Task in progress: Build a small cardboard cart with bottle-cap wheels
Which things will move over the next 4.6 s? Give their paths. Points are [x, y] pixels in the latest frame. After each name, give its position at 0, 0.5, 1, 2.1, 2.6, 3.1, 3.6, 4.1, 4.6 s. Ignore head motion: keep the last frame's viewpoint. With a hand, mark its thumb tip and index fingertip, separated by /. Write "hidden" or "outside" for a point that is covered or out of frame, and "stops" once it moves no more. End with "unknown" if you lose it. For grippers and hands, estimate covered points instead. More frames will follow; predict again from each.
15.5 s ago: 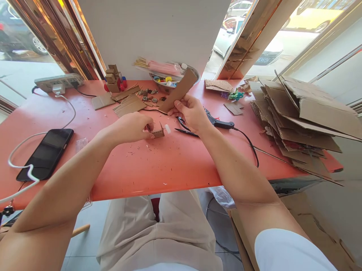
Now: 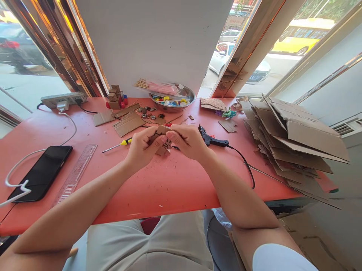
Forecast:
rectangular cardboard strip: [162, 139] [163, 139] [158, 136] [160, 130] [163, 132] [165, 134] [161, 137] [162, 134] [162, 133]
left hand: [173, 135]/[164, 139] [178, 135]/[165, 139] [172, 116]/[160, 140] [169, 127]/[159, 140] [154, 128]/[155, 130] [148, 146]/[151, 144] [153, 151]/[155, 142] [156, 150]/[152, 143] [156, 151]/[151, 144]
right hand: [166, 132]/[176, 141] [163, 127]/[174, 144] [158, 135]/[155, 120] [151, 136]/[153, 126] [162, 130]/[164, 134] [169, 136]/[170, 135] [166, 139]/[167, 137] [165, 136]/[166, 137] [164, 136]/[165, 137]

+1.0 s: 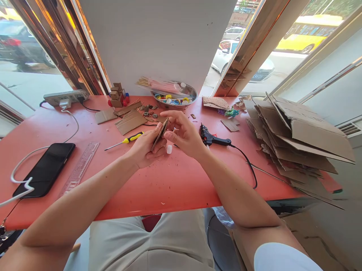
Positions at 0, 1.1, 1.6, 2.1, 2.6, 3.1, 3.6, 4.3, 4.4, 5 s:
left hand: [175, 114]/[163, 138] [172, 125]/[161, 138] [157, 126]/[158, 129] [151, 145]/[153, 142] [155, 149]/[158, 140] [158, 149]/[154, 142] [158, 149]/[153, 142] [158, 150]/[154, 141] [158, 150]/[156, 141] [159, 150]/[162, 143]
right hand: [161, 133]/[157, 118] [154, 134]/[156, 124] [165, 129]/[166, 133] [171, 135]/[172, 134] [168, 138]/[169, 136] [167, 135]/[168, 135] [166, 135]/[167, 136] [164, 136]/[168, 137] [164, 137]/[168, 137] [162, 138]/[155, 137]

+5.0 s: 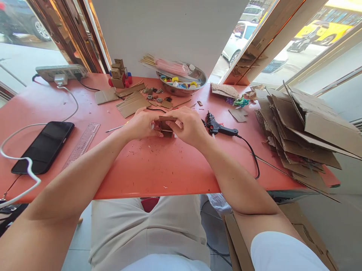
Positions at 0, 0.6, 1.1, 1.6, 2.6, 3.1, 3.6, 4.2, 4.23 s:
rectangular cardboard strip: [167, 121] [171, 130] [172, 123] [173, 121] [171, 119] [168, 116] [170, 108] stops
left hand: [162, 136]/[165, 129] [165, 133]/[165, 129] [166, 129]/[165, 127] [164, 125]/[162, 125] [165, 132]/[162, 127] [167, 116]/[168, 119] [164, 105]/[162, 109] [166, 108]/[164, 109] [166, 108]/[164, 109]
right hand: [167, 123]/[159, 122] [177, 131]/[163, 131] [165, 127]/[166, 125] [174, 119]/[161, 113] [172, 117]/[167, 121] [166, 115]/[164, 117] [168, 109]/[170, 96] [168, 108]/[168, 108] [168, 108]/[168, 108]

